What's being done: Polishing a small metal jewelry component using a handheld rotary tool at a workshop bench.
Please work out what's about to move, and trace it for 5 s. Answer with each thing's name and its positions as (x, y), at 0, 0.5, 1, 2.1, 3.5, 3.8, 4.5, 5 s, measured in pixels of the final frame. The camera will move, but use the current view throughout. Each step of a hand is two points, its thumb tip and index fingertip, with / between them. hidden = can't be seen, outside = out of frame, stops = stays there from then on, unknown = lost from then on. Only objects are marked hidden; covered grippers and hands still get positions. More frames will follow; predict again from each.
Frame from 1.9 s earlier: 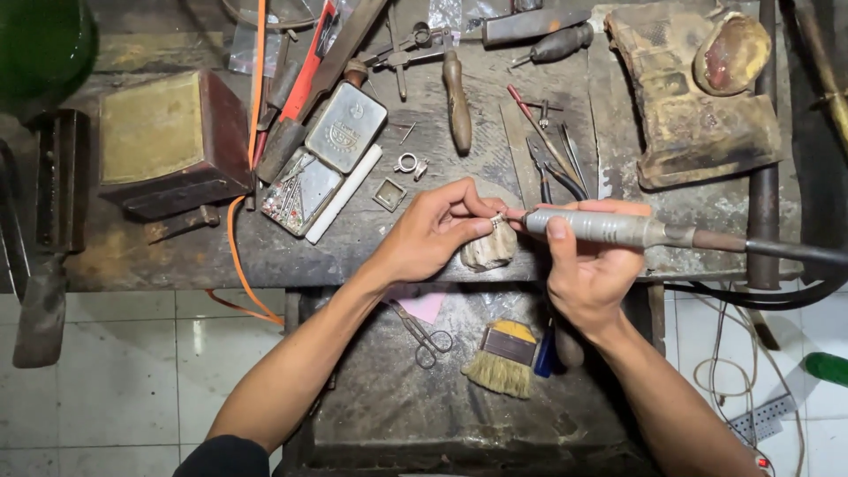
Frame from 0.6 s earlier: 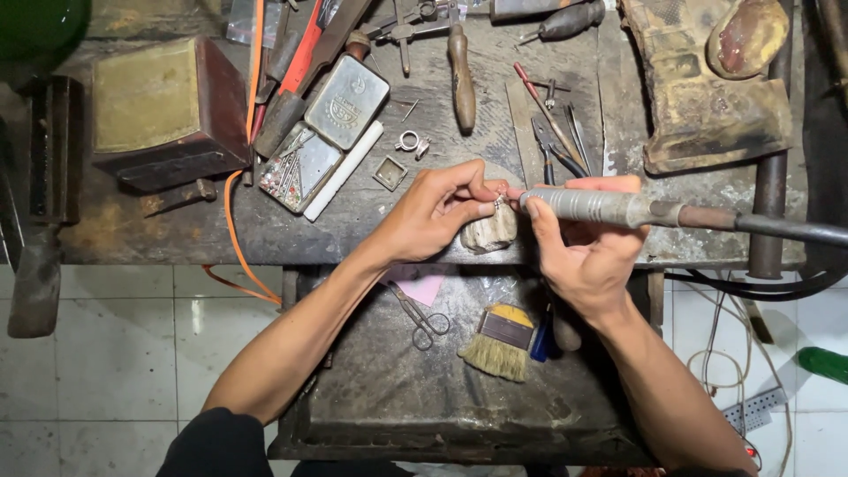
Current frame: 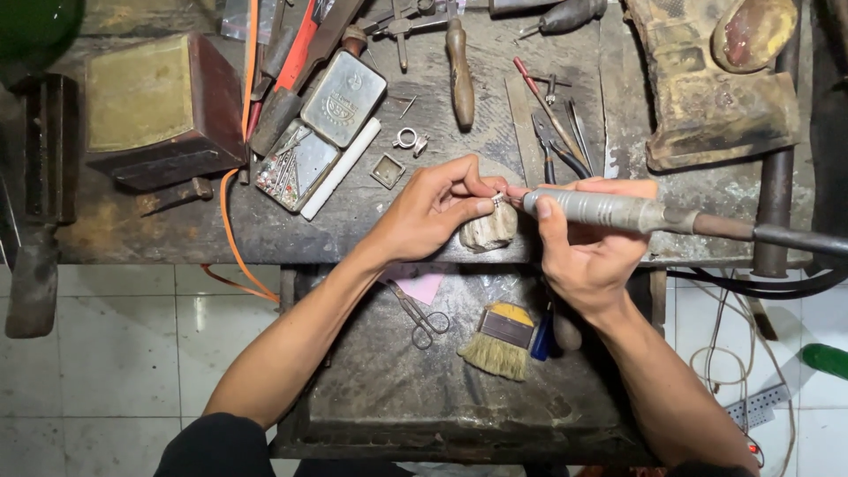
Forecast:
grey rotary tool handpiece: (603, 211) (595, 218) (605, 213) (599, 210) (620, 211) (615, 214) (606, 215) (603, 215)
right hand: (548, 194)/(576, 188) (526, 200)/(556, 193) (538, 194)/(577, 182) (536, 195)/(578, 186) (573, 197)/(600, 186) (586, 201)/(611, 192) (570, 203)/(600, 196) (566, 201)/(598, 196)

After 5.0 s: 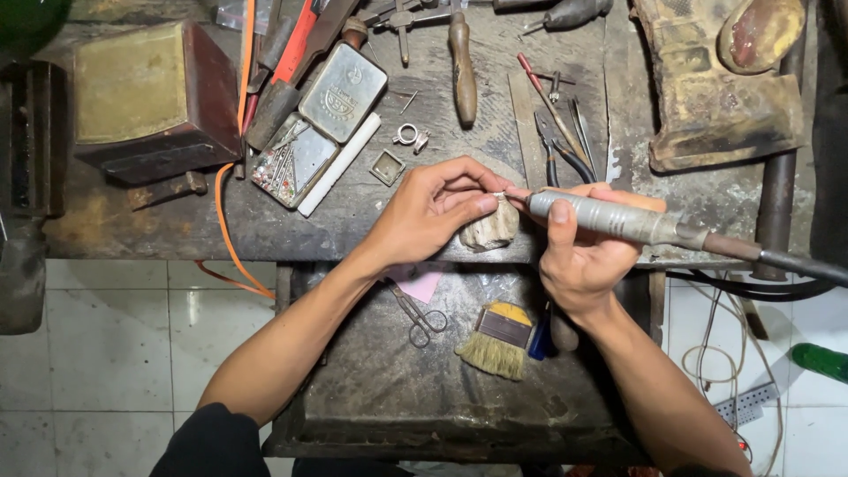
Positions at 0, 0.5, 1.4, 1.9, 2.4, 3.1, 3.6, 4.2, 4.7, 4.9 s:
right hand: (569, 203)/(602, 198) (567, 203)/(599, 201) (561, 205)/(596, 205) (564, 202)/(597, 202) (565, 202)/(599, 201) (565, 203)/(596, 200) (561, 200)/(595, 198) (561, 200)/(595, 197) (540, 197)/(588, 193) (540, 198)/(584, 193)

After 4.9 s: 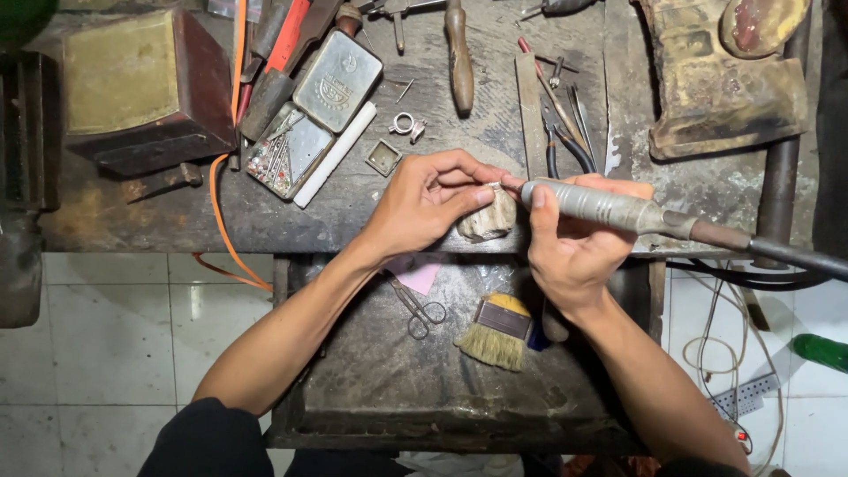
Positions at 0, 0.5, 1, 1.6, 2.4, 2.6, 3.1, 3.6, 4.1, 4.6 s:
right hand: (539, 186)/(583, 181) (550, 186)/(585, 185) (550, 184)/(589, 183) (546, 180)/(575, 178) (539, 183)/(568, 181) (532, 184)/(563, 183) (534, 182)/(563, 183) (541, 174)/(572, 172) (536, 180)/(567, 177) (540, 180)/(567, 179)

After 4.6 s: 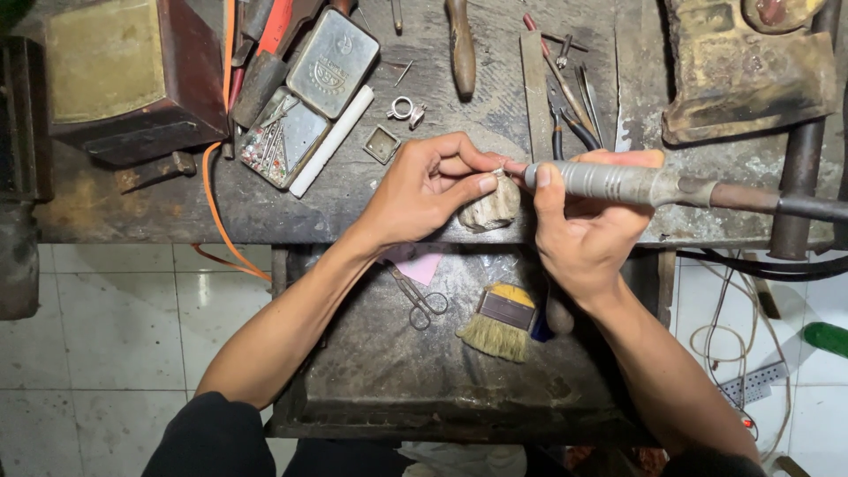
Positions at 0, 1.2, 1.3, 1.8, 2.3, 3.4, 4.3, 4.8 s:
grey rotary tool handpiece: (610, 182) (612, 186) (612, 185) (605, 177) (608, 174) (610, 186) (606, 188) (630, 188)
right hand: (545, 167)/(573, 166) (566, 168)/(582, 162) (572, 166)/(585, 162) (542, 161)/(568, 160) (550, 160)/(573, 159) (572, 166)/(586, 164) (541, 166)/(574, 166) (577, 155)/(593, 152)

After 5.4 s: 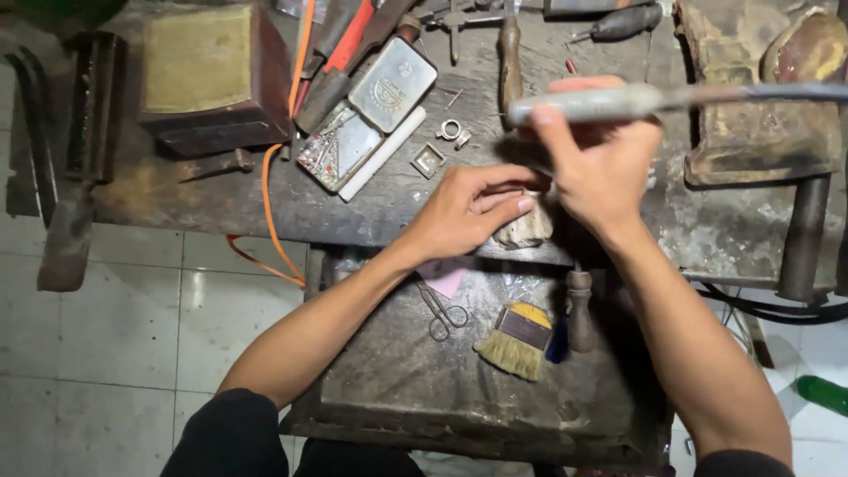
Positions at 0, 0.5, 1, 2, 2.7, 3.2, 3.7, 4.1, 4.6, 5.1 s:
grey rotary tool handpiece: (590, 105) (490, 68) (661, 209) (645, 212) (647, 223) stops
left hand: (529, 204)/(542, 180) (530, 203)/(531, 184) (535, 204)/(534, 195) (538, 205)/(533, 199) (536, 204)/(529, 198) (539, 203)/(532, 197) (539, 205)/(531, 200) (537, 204)/(533, 194) (533, 202)/(539, 189) (533, 202)/(543, 173)
right hand: (536, 111)/(552, 92) (451, 84)/(460, 73) (611, 194)/(640, 185) (578, 197)/(606, 192) (591, 195)/(609, 198) (573, 198)/(598, 194) (575, 196)/(607, 196) (583, 196)/(606, 197) (583, 193)/(604, 192) (583, 196)/(613, 192)

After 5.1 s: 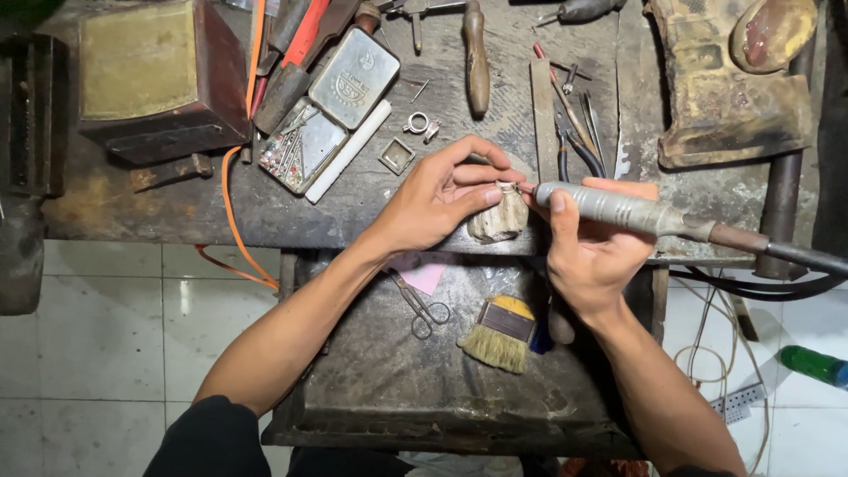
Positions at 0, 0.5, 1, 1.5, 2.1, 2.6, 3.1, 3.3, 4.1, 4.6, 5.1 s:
left hand: (503, 196)/(512, 165) (506, 197)/(500, 192) (503, 196)/(506, 186) (500, 194)/(515, 162) (514, 200)/(508, 165) (509, 195)/(512, 168) (504, 198)/(514, 175) (502, 195)/(511, 182) (504, 193)/(511, 179) (505, 194)/(509, 182) (504, 192)/(503, 185)
right hand: (554, 187)/(585, 180) (544, 185)/(578, 180) (553, 192)/(580, 188) (555, 184)/(577, 183) (571, 192)/(589, 185) (581, 191)/(600, 182) (577, 192)/(592, 185) (564, 189)/(584, 185) (568, 192)/(589, 191) stops

